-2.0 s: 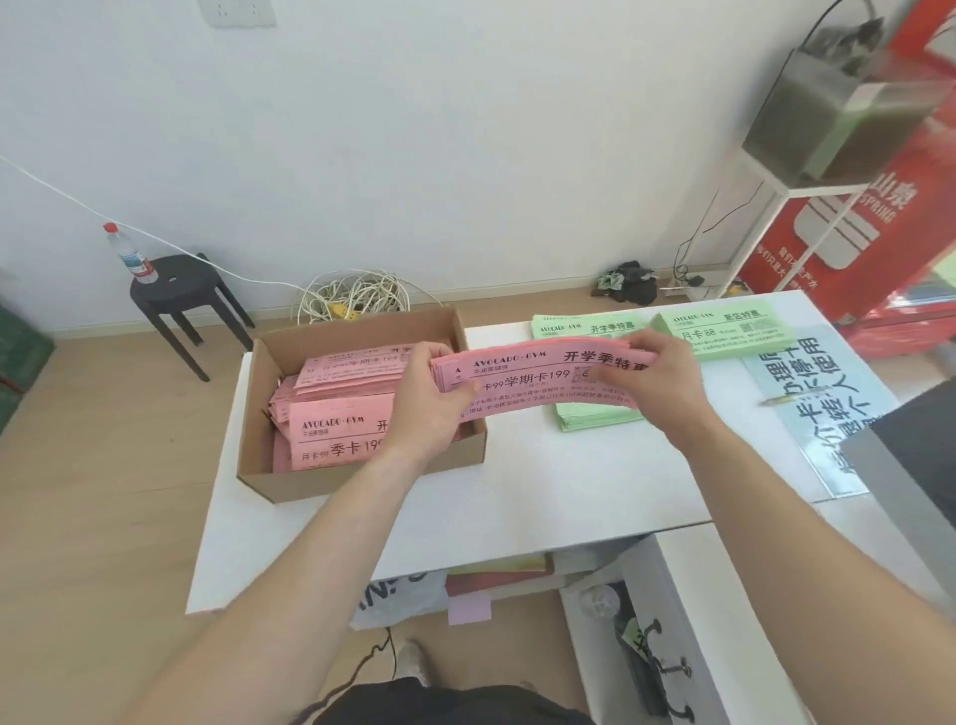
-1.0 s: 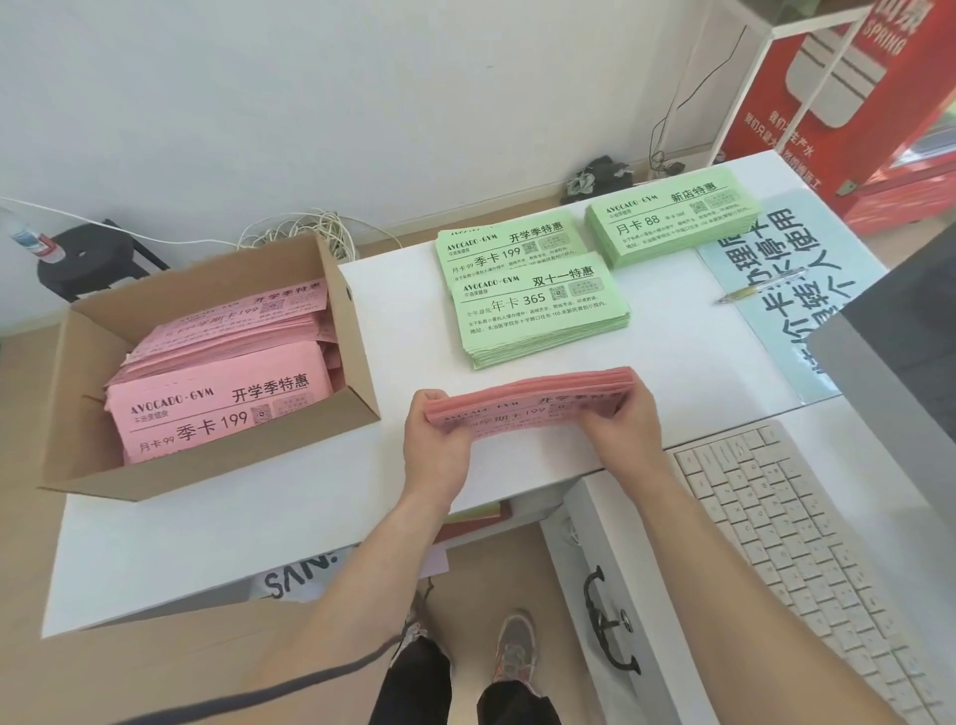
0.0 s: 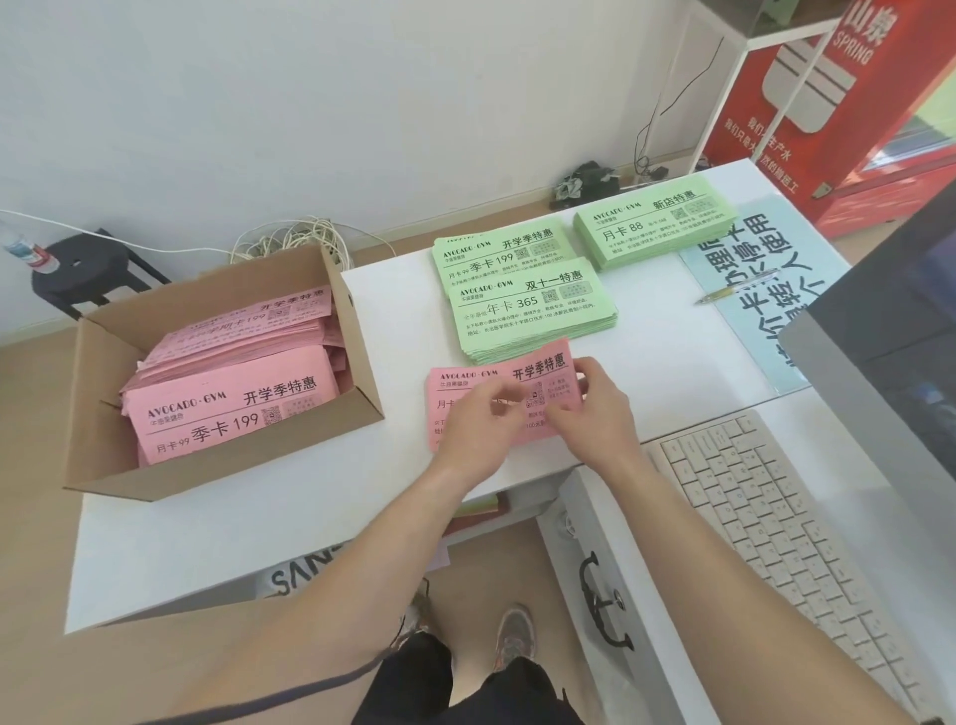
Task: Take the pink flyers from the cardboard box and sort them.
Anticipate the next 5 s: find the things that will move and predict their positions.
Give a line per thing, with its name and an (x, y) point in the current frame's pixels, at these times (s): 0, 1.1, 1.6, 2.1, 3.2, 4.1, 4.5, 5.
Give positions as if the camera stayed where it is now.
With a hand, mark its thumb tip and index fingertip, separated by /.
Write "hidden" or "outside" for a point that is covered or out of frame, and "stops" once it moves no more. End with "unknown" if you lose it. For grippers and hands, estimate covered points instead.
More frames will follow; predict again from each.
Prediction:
left hand: (520, 406)/(527, 392) (496, 385)/(515, 389) (496, 388)/(517, 386) (492, 390)/(515, 385) (537, 382)/(526, 377) (492, 390)/(508, 386) (489, 397)/(506, 386) (488, 397)/(503, 386)
right hand: (554, 407)/(557, 374) (603, 384)/(584, 405) (601, 385)/(583, 414) (599, 386)/(588, 418) (557, 405)/(531, 389) (598, 408)/(583, 417) (598, 420)/(584, 427) (599, 418)/(583, 427)

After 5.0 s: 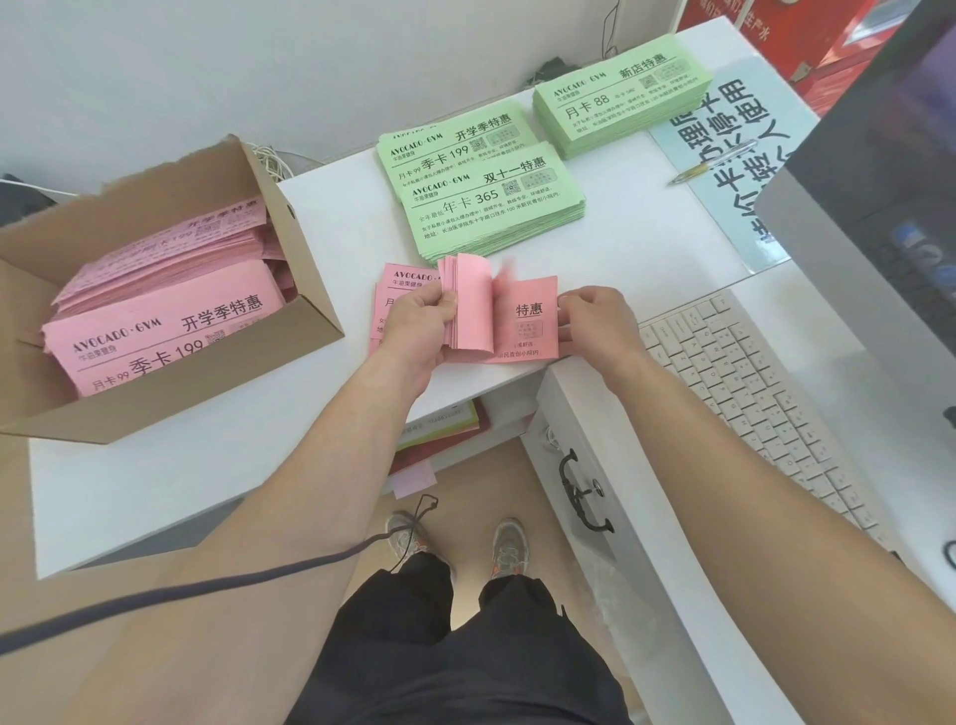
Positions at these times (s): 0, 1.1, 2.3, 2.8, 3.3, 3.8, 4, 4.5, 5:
stack of pink flyers: (469, 314) (466, 310) (471, 313) (472, 276) (484, 283) (529, 280) stops
left hand: (451, 300)/(467, 288) (450, 298)/(473, 291) (449, 296)/(455, 274) (411, 297)/(385, 266) (417, 313)/(412, 279) (475, 314)/(473, 294) (473, 312)/(460, 294) (396, 230)/(388, 217) (80, 318)/(76, 288)
right hand: (569, 309)/(553, 322) (554, 296)/(542, 298) (529, 310)/(522, 289) (561, 264)/(556, 256) (540, 294)/(537, 278) (588, 264)/(589, 244) (586, 268)/(597, 242) (471, 211)/(477, 169) (205, 253)/(198, 211)

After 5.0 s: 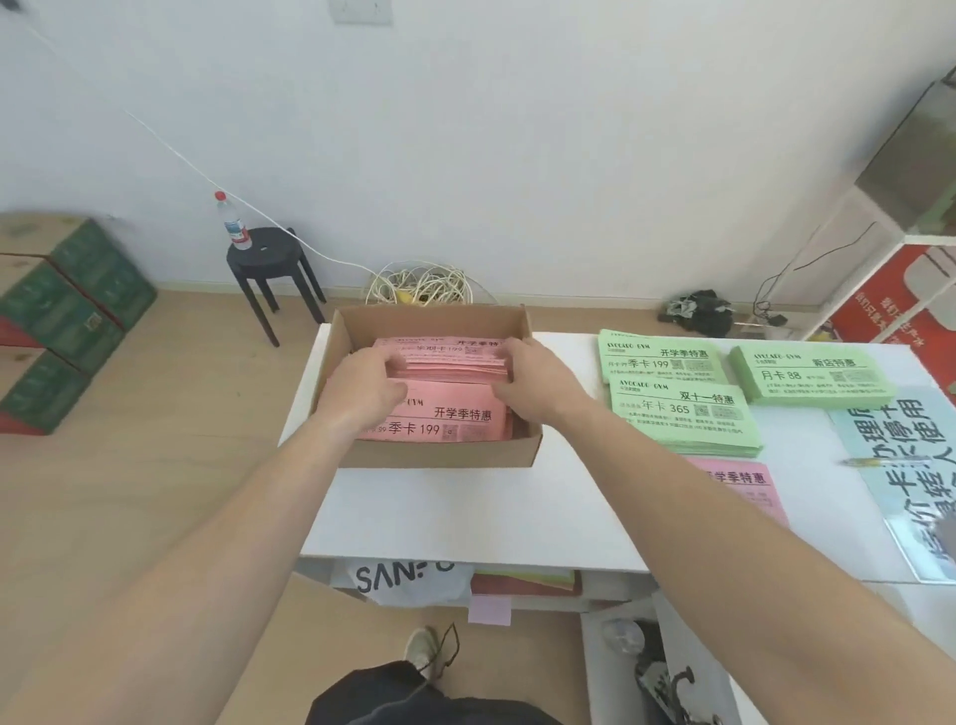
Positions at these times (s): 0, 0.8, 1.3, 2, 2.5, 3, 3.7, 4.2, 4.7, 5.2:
stack of pink flyers: (436, 413) (420, 418) (443, 349) (614, 507) (552, 520) (550, 519) (540, 534) (544, 531) stops
left hand: (401, 388)/(406, 368) (392, 416)/(400, 393) (400, 342)/(380, 321) (553, 495)/(554, 478) (498, 521)/(492, 494) (484, 516)/(474, 491) (577, 514)/(563, 517) (540, 501)/(548, 509) (535, 506)/(541, 524) (534, 514)/(554, 527)
right hand: (498, 382)/(499, 351) (461, 423)/(462, 396) (507, 351)/(514, 334) (658, 519)/(680, 514) (590, 533)/(596, 534) (590, 533)/(591, 513) (572, 523)/(556, 500) (565, 537)/(565, 506) (629, 531)/(608, 544) (627, 530)/(608, 547)

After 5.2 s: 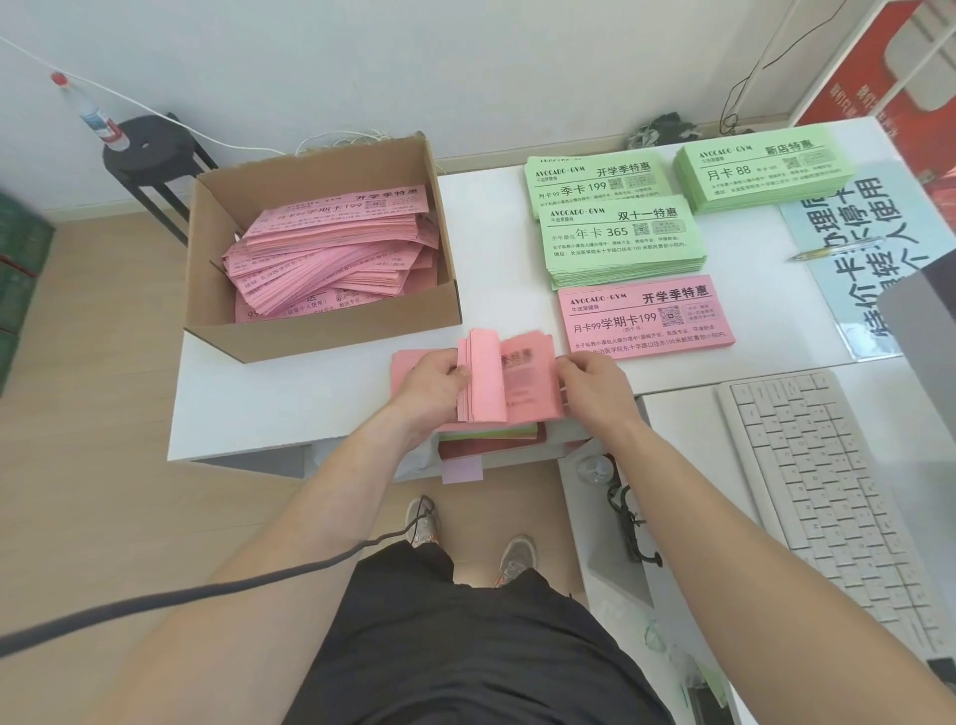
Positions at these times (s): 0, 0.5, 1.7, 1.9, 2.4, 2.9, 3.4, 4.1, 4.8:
stack of pink flyers: (480, 383) (482, 380) (450, 352) (443, 345) (601, 326) (641, 321) (608, 330) stops
left hand: (465, 368)/(487, 377) (465, 370)/(494, 366) (396, 364)/(380, 337) (392, 376)/(391, 340) (525, 347)/(527, 321) (584, 339)/(557, 312) (525, 229)/(517, 228) (277, 250)/(289, 207) (303, 241)/(297, 196)
right hand: (562, 366)/(546, 387) (568, 358)/(556, 382) (520, 358)/(529, 350) (494, 360)/(493, 341) (653, 334)/(666, 301) (694, 323)/(717, 292) (568, 231)/(577, 202) (377, 249)/(364, 202) (379, 194)/(363, 178)

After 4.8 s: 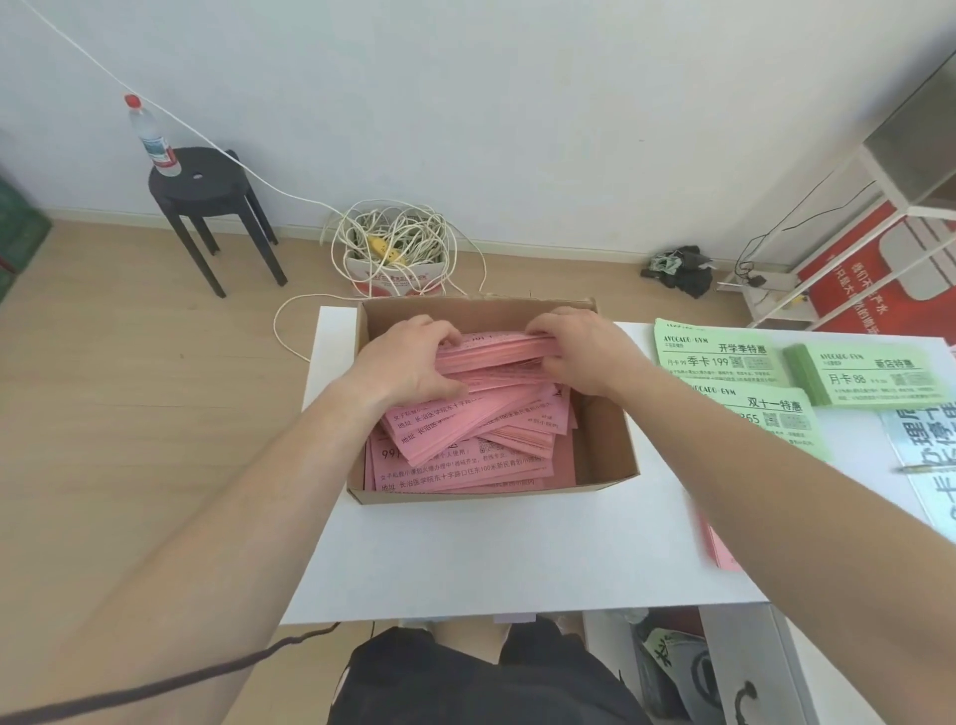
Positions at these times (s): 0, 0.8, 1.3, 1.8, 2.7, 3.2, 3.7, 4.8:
thick stack of pink flyers: (496, 353) (482, 326) (503, 320) (579, 453) (528, 557) (539, 582) (542, 581) (538, 610)
left hand: (470, 392)/(461, 337) (444, 333)/(452, 307) (442, 343)/(452, 316) (505, 495)/(524, 459) (450, 599)/(473, 569) (486, 676)/(481, 598) (491, 586)/(444, 558) (474, 611)/(443, 582)
right hand: (552, 356)/(530, 330) (539, 327)/(524, 313) (583, 322)/(587, 310) (683, 451)/(669, 420) (608, 563)/(590, 549) (604, 616)/(586, 592) (580, 662)/(575, 596) (612, 631)/(611, 629)

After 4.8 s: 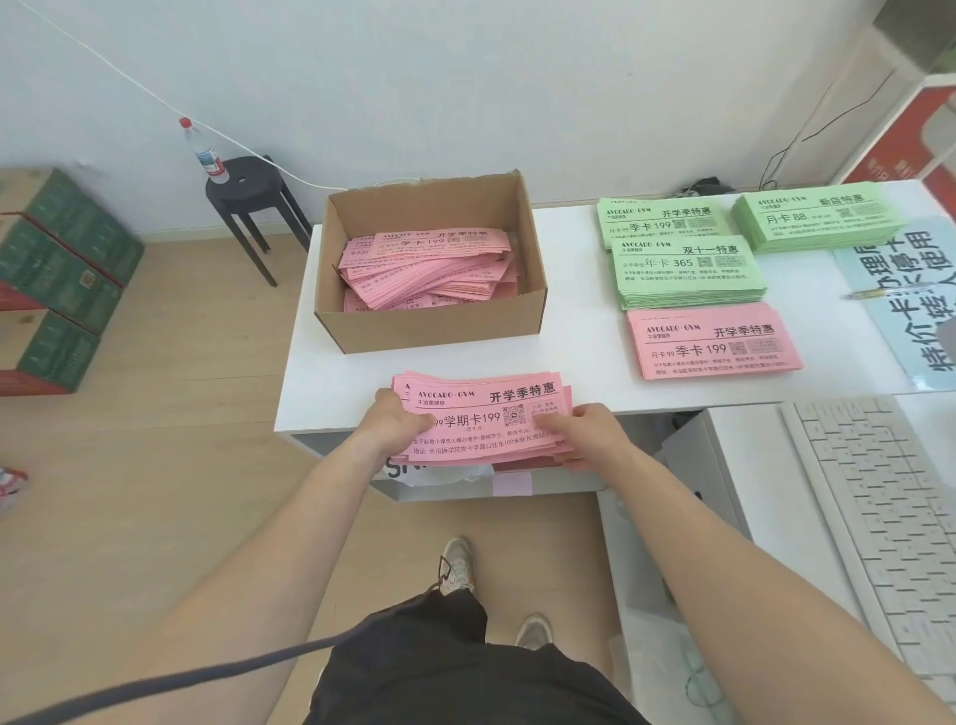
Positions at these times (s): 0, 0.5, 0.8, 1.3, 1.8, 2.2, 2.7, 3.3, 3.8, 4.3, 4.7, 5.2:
thick stack of pink flyers: (482, 417) (473, 381) (458, 351) (455, 362) (459, 364) (459, 365) (458, 361) (474, 376) (481, 376) (480, 369) (483, 371) (485, 378)
left hand: (430, 418)/(410, 407) (421, 394)/(394, 364) (414, 377)/(386, 357) (410, 398)/(400, 361) (402, 400)/(393, 358) (417, 395)/(397, 352) (417, 381)/(398, 355) (433, 395)/(414, 374) (498, 387)/(506, 362) (503, 346)/(493, 346) (494, 352)/(495, 347) (479, 361)/(479, 351)
right hand: (536, 419)/(543, 426) (533, 401)/(535, 379) (524, 367)/(530, 351) (510, 382)/(508, 353) (508, 387)/(524, 342) (504, 385)/(508, 351) (500, 378)/(508, 356) (516, 393)/(518, 361) (524, 386)/(527, 362) (525, 383)/(501, 345) (526, 382)/(504, 344) (585, 377)/(576, 365)

